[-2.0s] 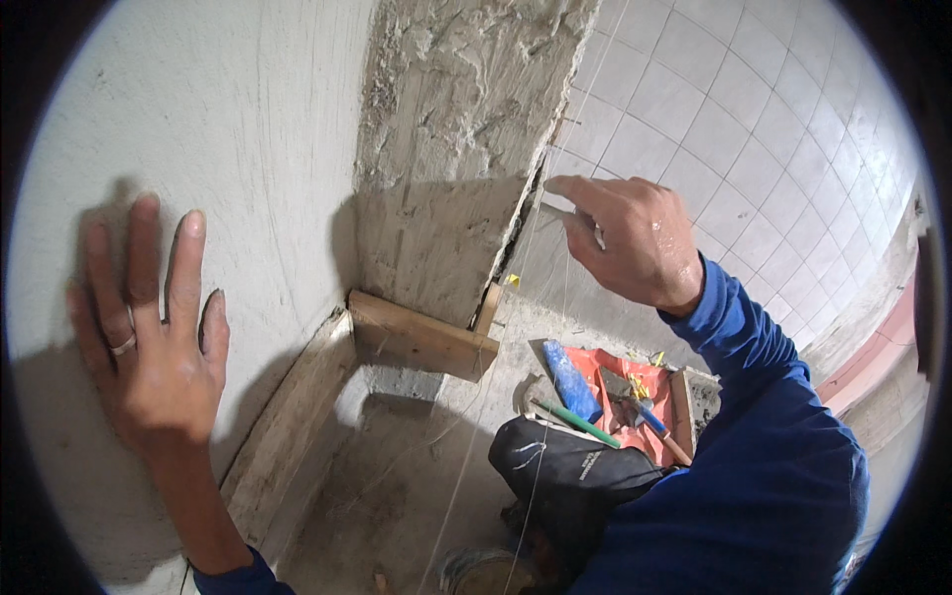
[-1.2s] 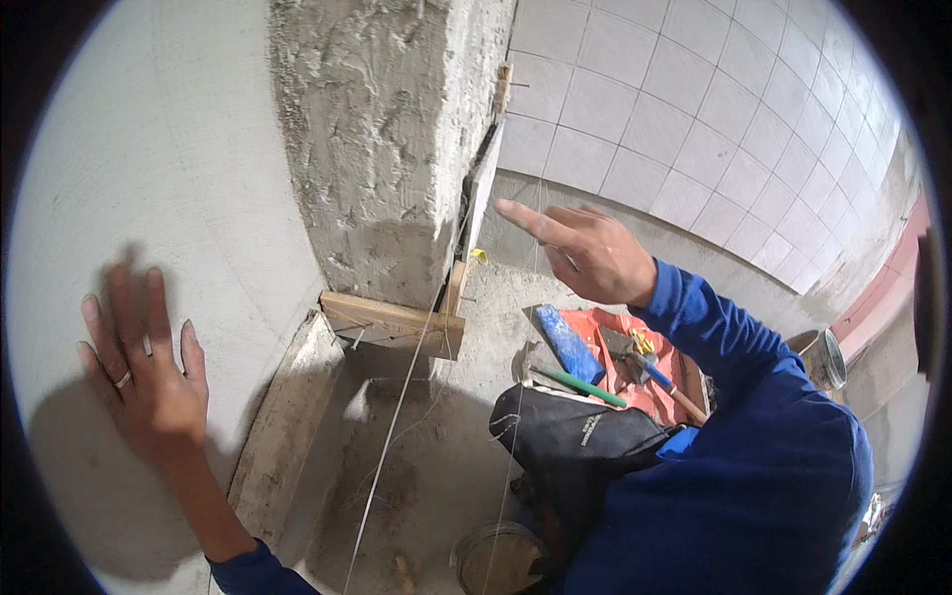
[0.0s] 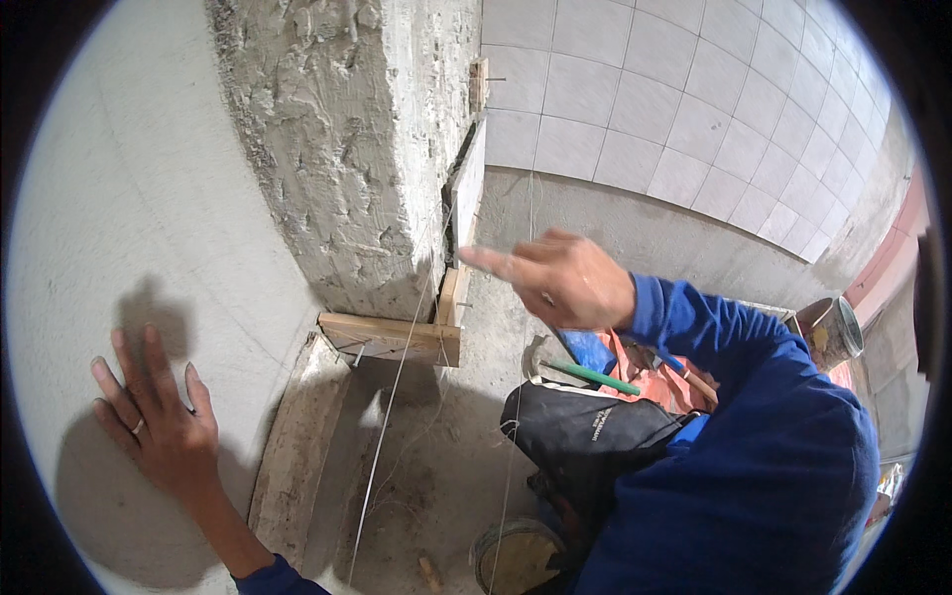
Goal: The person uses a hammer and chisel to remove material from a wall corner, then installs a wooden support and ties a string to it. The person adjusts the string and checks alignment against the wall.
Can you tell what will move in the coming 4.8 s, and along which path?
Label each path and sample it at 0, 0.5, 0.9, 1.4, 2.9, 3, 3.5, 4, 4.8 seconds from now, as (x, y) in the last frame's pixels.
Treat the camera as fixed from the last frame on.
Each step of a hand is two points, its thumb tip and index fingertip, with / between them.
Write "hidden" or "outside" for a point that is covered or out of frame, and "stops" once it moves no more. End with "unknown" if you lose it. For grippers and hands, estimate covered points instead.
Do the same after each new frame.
left hand: (181, 370)/(151, 327) (183, 374)/(151, 325) (190, 375)/(153, 324) (188, 376)/(153, 324) (192, 373)/(155, 327) (193, 372)/(155, 327) (195, 374)/(159, 328) (181, 378)/(149, 332) (315, 486)/(264, 454)
right hand: (525, 281)/(461, 247) (482, 434)/(408, 378) (474, 458)/(391, 407) (489, 464)/(402, 414) (493, 463)/(408, 417) (496, 465)/(406, 407) (500, 461)/(411, 399) (551, 454)/(476, 423) (617, 379)/(587, 372)

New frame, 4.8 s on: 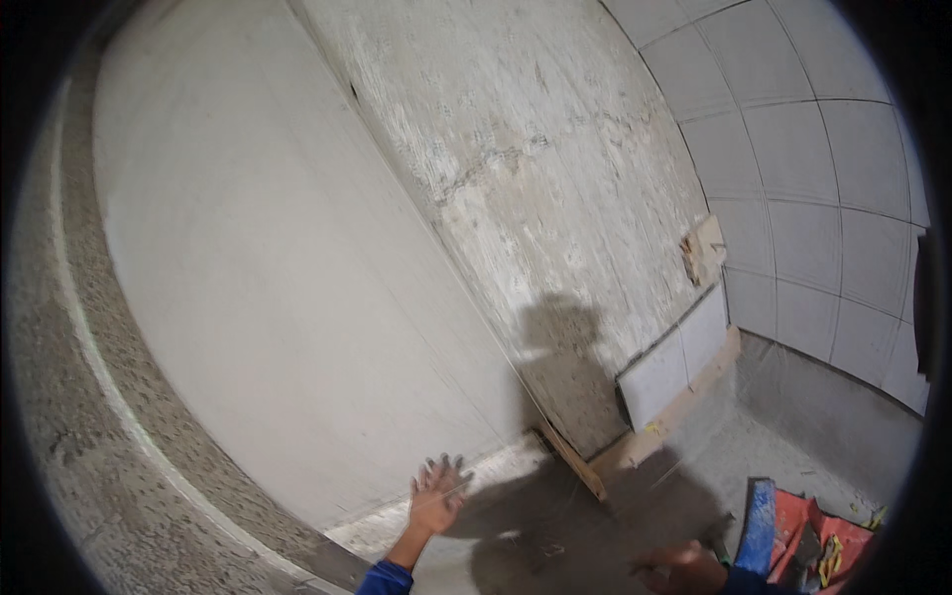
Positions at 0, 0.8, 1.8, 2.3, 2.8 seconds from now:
left hand: (466, 497)/(457, 466) (489, 540)/(473, 529) (517, 550)/(523, 520) (524, 546)/(534, 514) (536, 554)/(546, 516)
right hand: (640, 582)/(632, 560) outside/(614, 588) outside/(613, 586) outside/(614, 588) outside/(622, 590)

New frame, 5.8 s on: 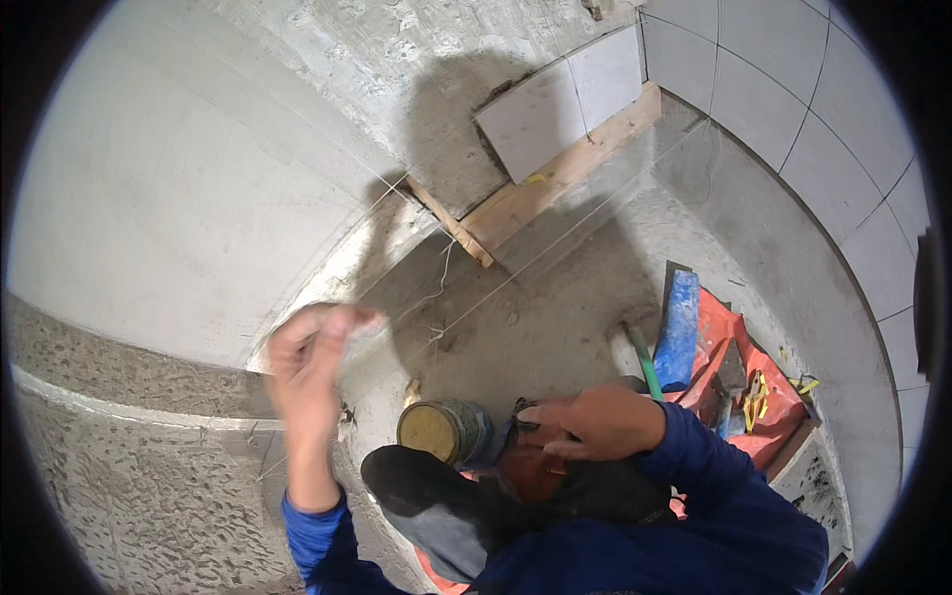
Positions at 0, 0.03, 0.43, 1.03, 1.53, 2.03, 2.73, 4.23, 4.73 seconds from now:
thin white plumb string: (448, 250) (448, 250) (448, 245) (449, 241) (448, 240) (450, 240) (451, 238) (407, 315) (407, 315)
left hand: (306, 358)/(315, 314) (366, 314)/(365, 284) (449, 246)/(442, 237) (452, 242)/(441, 237) (451, 241)/(443, 235) (452, 242)/(444, 236) (452, 242)/(444, 235) (324, 491)/(318, 481) (413, 520)/(416, 522)
right hand: (552, 451)/(528, 415) (552, 451)/(527, 415) (555, 458)/(529, 418) (557, 459)/(535, 420) (553, 458)/(531, 418) (547, 456)/(521, 419) (568, 458)/(544, 420) (702, 336)/(701, 322) (631, 313)/(627, 299)

